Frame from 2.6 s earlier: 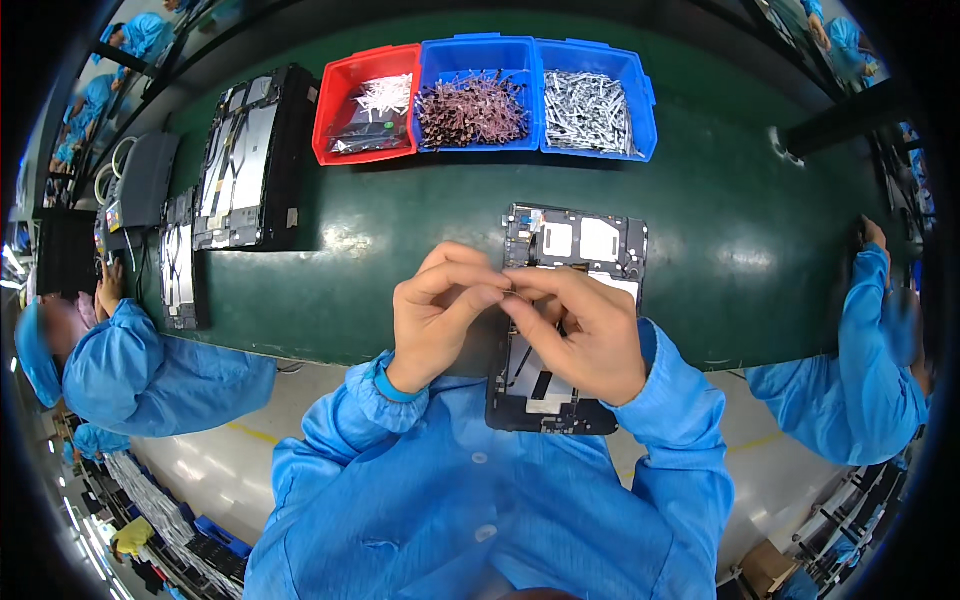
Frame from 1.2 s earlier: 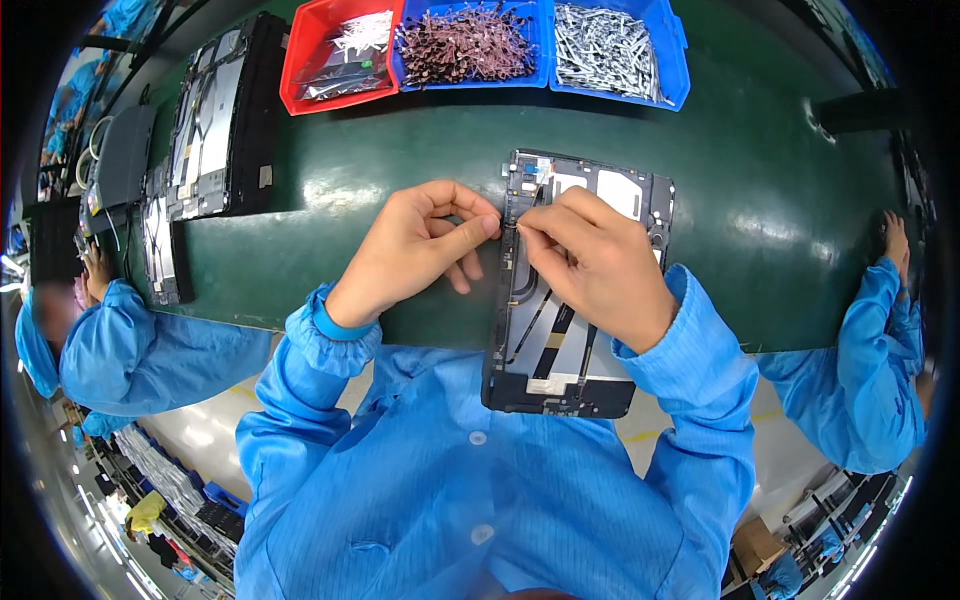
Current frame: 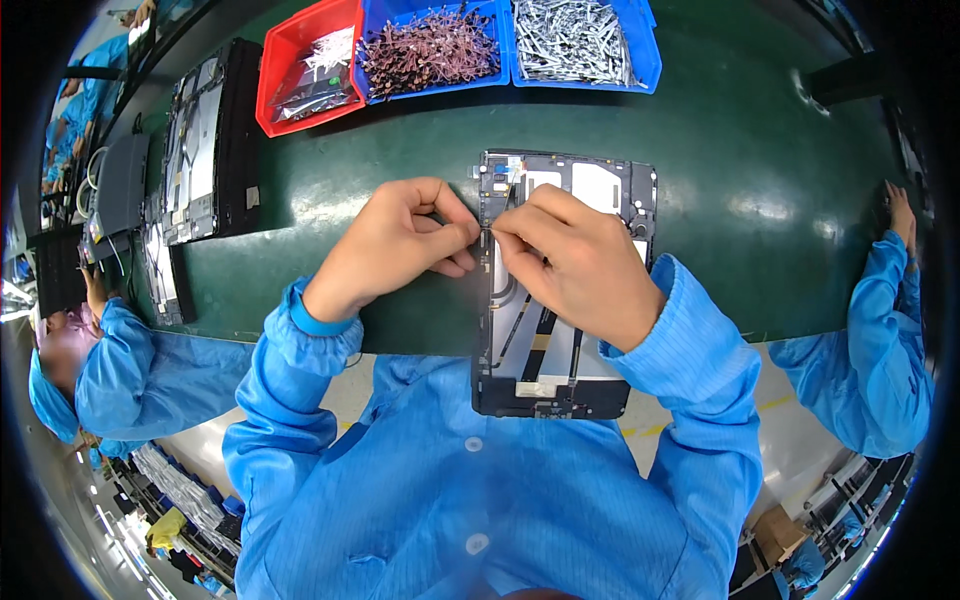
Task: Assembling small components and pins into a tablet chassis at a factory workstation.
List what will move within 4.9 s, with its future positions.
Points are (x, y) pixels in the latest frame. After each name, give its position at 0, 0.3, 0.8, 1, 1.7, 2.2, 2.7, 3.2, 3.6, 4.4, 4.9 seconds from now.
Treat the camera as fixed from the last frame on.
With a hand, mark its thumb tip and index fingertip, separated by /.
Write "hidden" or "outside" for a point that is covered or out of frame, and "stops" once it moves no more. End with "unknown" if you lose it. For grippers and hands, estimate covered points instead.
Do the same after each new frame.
thin white button strip: hidden hidden hidden hidden hidden hidden (555, 39) (521, 96) (511, 94) (501, 155) (476, 170)
thin white button strip: hidden hidden hidden hidden hidden hidden hidden (523, 95) (511, 96) (367, 170) (367, 170)
left hand: (469, 229)/(467, 226) (474, 229)/(472, 230) (474, 229)/(467, 227) (482, 229)/(473, 223) (485, 272)/(475, 226) (435, 196)/(434, 207) (419, 164)/(423, 201) (494, 101)/(484, 86) (504, 119)/(496, 123) (431, 194)/(436, 180) (461, 180)/(467, 170)
right hand: (515, 245)/(512, 233) (517, 244)/(513, 232) (523, 241)/(527, 231) (525, 238)/(537, 231) (669, 200)/(685, 193) (631, 144)/(648, 150) (563, 35)/(578, 41) (544, 77)/(543, 84) (521, 110)/(519, 111) (516, 144)/(504, 171) (494, 196)/(482, 189)

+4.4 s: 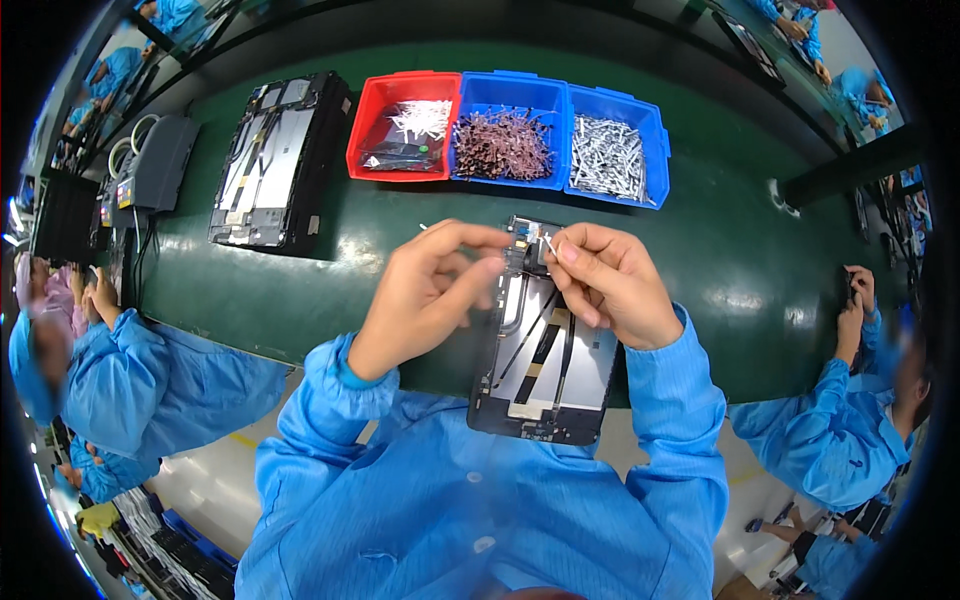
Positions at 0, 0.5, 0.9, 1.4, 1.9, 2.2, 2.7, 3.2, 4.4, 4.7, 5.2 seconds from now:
open black tablet chassis: (549, 336) (549, 336) (549, 336) (549, 336) (549, 336) (553, 338) (533, 236) (535, 253) (539, 255) (546, 253) (548, 249)
thin white button strip: (550, 244) (532, 253) (529, 257) (578, 266) (598, 319) (604, 321) (714, 355) (589, 366) (588, 375) (596, 370) (607, 350)
left hand: (493, 264)/(495, 255) (523, 258)/(525, 251) (515, 247)/(519, 257) (384, 113)/(389, 111) (495, 354)/(473, 295) (539, 337)/(536, 323) (530, 327)/(529, 294) (523, 309)/(508, 253) (529, 324)/(514, 260) (530, 319)/(516, 258) (540, 326)/(525, 254)
right hand: (564, 238)/(549, 257) (542, 274)/(530, 267) (540, 267)/(542, 258) (578, 274)/(586, 267) (609, 316)/(610, 314) (608, 324)/(611, 320) (730, 351)/(734, 332) (605, 365)/(606, 361) (600, 371)/(598, 365) (605, 350)/(601, 344) (602, 379)/(622, 314)

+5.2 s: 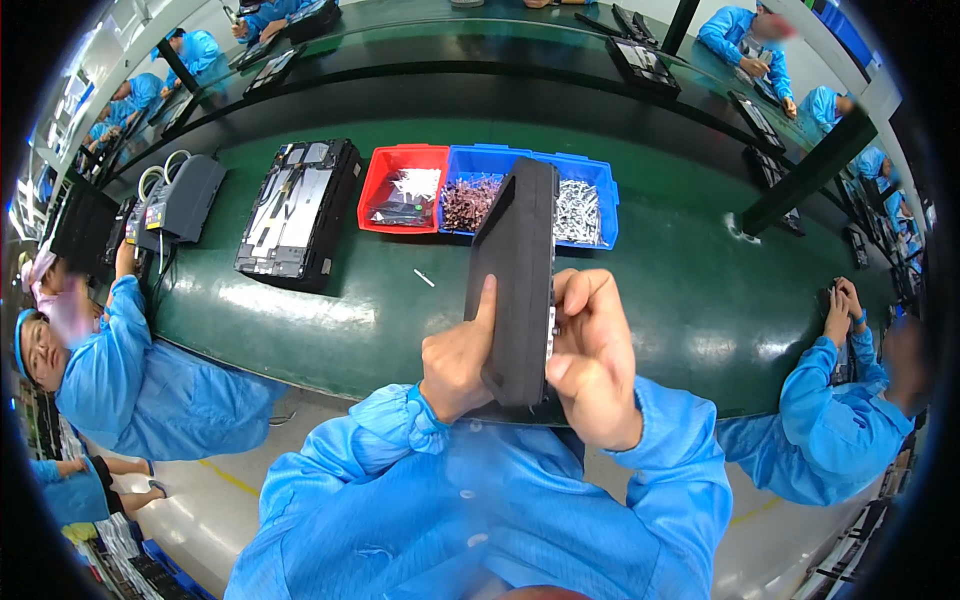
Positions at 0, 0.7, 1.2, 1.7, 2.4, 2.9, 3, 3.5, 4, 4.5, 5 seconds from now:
open black tablet chassis: (518, 282) (456, 306) (337, 224) (285, 201) stops
thin white button strip: (423, 277) (423, 277) (423, 277) (423, 277) (424, 277) (478, 286) (512, 284) (585, 231) hidden hidden hidden
left hand: (512, 346)/(495, 280) (397, 306)/(426, 283) (273, 278)/(278, 250) (230, 229)/(235, 229) (406, 289)/(409, 277) (461, 285)/(456, 278) (490, 287)/(487, 280) (508, 287)/(505, 290) (453, 232)/(450, 213) (461, 232)/(463, 217) (458, 221)/(454, 213)
right hand: (550, 357)/(559, 304) (520, 343)/(511, 292) (509, 303)/(503, 277) (534, 312)/(531, 302) (528, 283)/(526, 285) (530, 283)/(525, 283) (534, 282)/(530, 277) (578, 249)/(571, 242) (553, 266)/(557, 274) (545, 270)/(550, 277) (545, 272)/(549, 277)

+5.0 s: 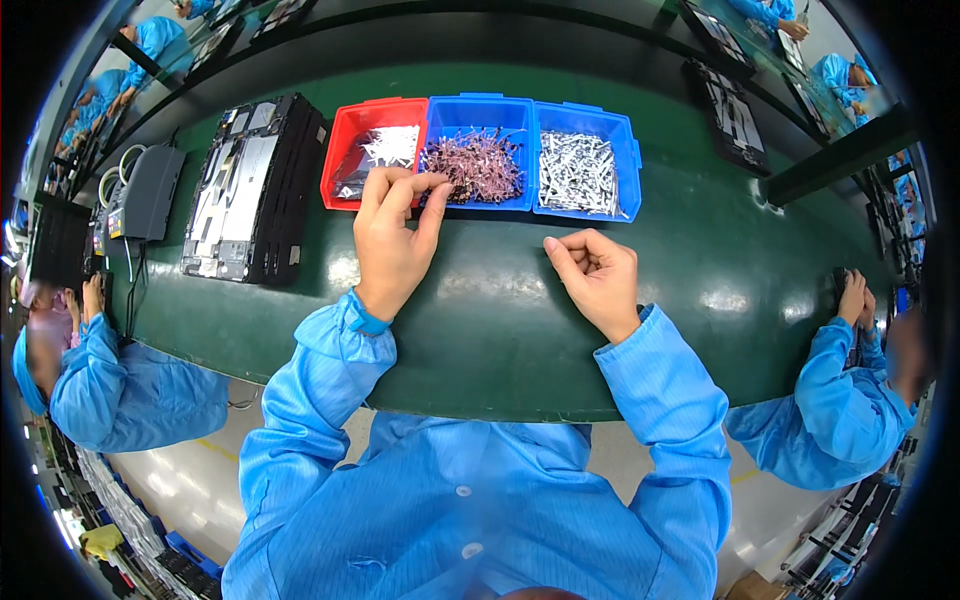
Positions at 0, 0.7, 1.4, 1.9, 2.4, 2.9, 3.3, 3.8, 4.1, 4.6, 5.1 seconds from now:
open black tablet chassis: (730, 115) (730, 115) (730, 115) (730, 115) (730, 115) (663, 83) (659, 72) (692, 189) (655, 313) (545, 352) (545, 331)
small pink-tabbed component: (453, 187) (446, 189) (519, 271) (516, 273) (521, 268) (521, 272) (530, 276) (518, 276) (515, 285) (525, 374) (532, 354)
left hand: (443, 191)/(437, 182) (434, 197)/(435, 182) (505, 278)/(517, 258) (507, 277)/(516, 264) (496, 267)/(503, 256) (509, 274)/(512, 266) (517, 280)/(519, 274) (507, 277)/(510, 271) (505, 286)/(509, 278) (515, 380)/(519, 369) (523, 362)/(525, 352)
right hand: (550, 246)/(554, 251) (550, 248)/(553, 245) (522, 280)/(531, 272) (521, 277)/(526, 273) (538, 276)/(541, 273) (693, 125)/(677, 133) (690, 100)/(678, 111) (730, 250)/(704, 264) (675, 405)/(647, 398) (567, 454)/(574, 449) (611, 326)/(634, 295)

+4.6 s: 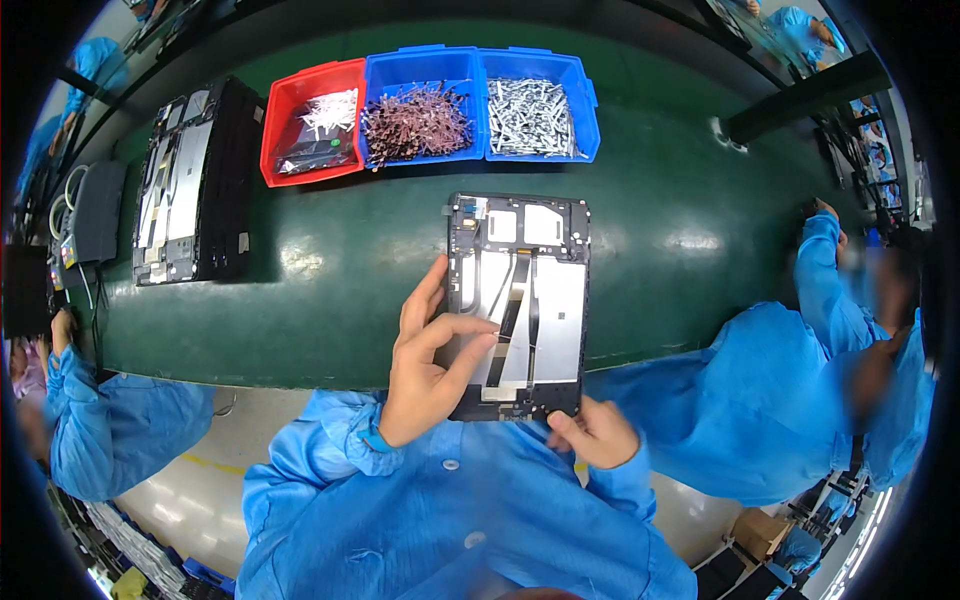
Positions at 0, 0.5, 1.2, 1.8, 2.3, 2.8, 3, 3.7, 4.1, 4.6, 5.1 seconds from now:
open black tablet chassis: (518, 306) (515, 282) (491, 341) stops
small pink-tabbed component: (499, 331) (504, 309) (453, 315) (441, 298) (425, 300) (427, 300) (424, 299) (424, 302) (427, 301) (439, 296) hidden
left hand: (489, 339)/(492, 327) (495, 319)/(496, 308) (439, 325)/(441, 307) (421, 310)/(420, 278) (413, 299)/(409, 299) (415, 302)/(410, 302) (414, 299)/(410, 301) (413, 304)/(407, 305) (414, 303)/(407, 302) (428, 300)/(415, 293) (414, 287)/(400, 290)
right hand: (554, 411)/(560, 405) (583, 273)/(604, 239) (516, 338)/(530, 281) (463, 305)/(461, 295) (448, 306)/(454, 304) (453, 310)/(451, 303) (451, 309)/(452, 303) (450, 313)/(451, 305) (454, 309)/(455, 304) (462, 299)/(471, 298) (534, 125)/(535, 122)

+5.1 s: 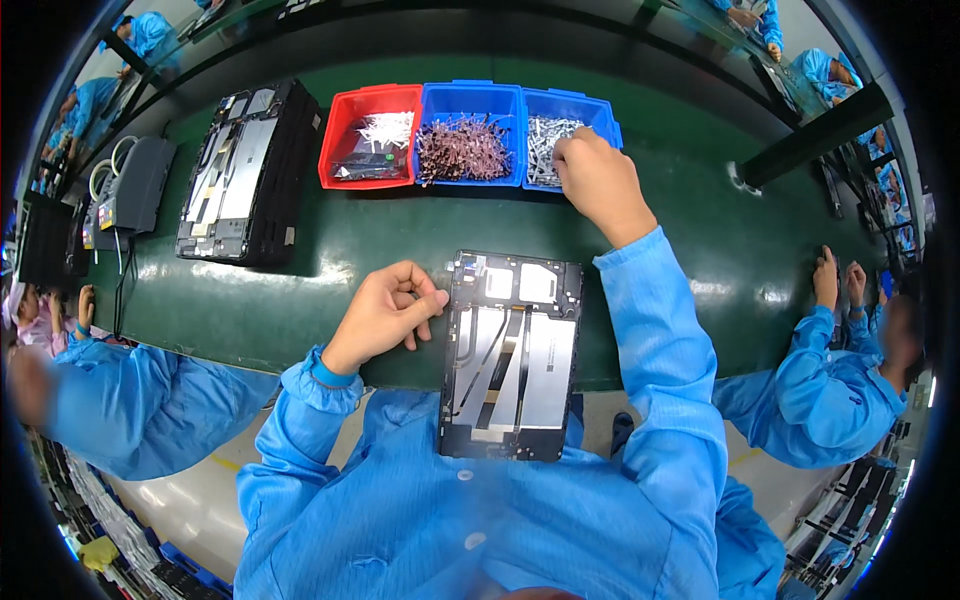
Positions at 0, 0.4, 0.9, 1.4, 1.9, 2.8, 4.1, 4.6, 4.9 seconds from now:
open black tablet chassis: (510, 355) (510, 355) (510, 355) (510, 355) (510, 355) (515, 350) (488, 229) (497, 239) (497, 239)
thin white button strip: hidden (564, 145) (514, 263) (505, 275) (564, 265) (584, 307) (536, 328) (544, 334) (546, 334)
left hand: (445, 296)/(432, 298) (442, 282)/(433, 284) (496, 269)/(493, 268) (492, 269)/(495, 273) (368, 129)/(365, 128) (508, 364)/(513, 336) (500, 310)/(493, 264) (508, 305)/(483, 249) (507, 306)/(481, 250)
right hand: (564, 161)/(565, 158) (561, 154)/(563, 158) (532, 264)/(530, 259) (521, 281)/(522, 273) (568, 270)/(571, 263) (596, 304)/(598, 304) (545, 321)/(550, 314) (555, 328)/(557, 320) (552, 326)/(553, 318)

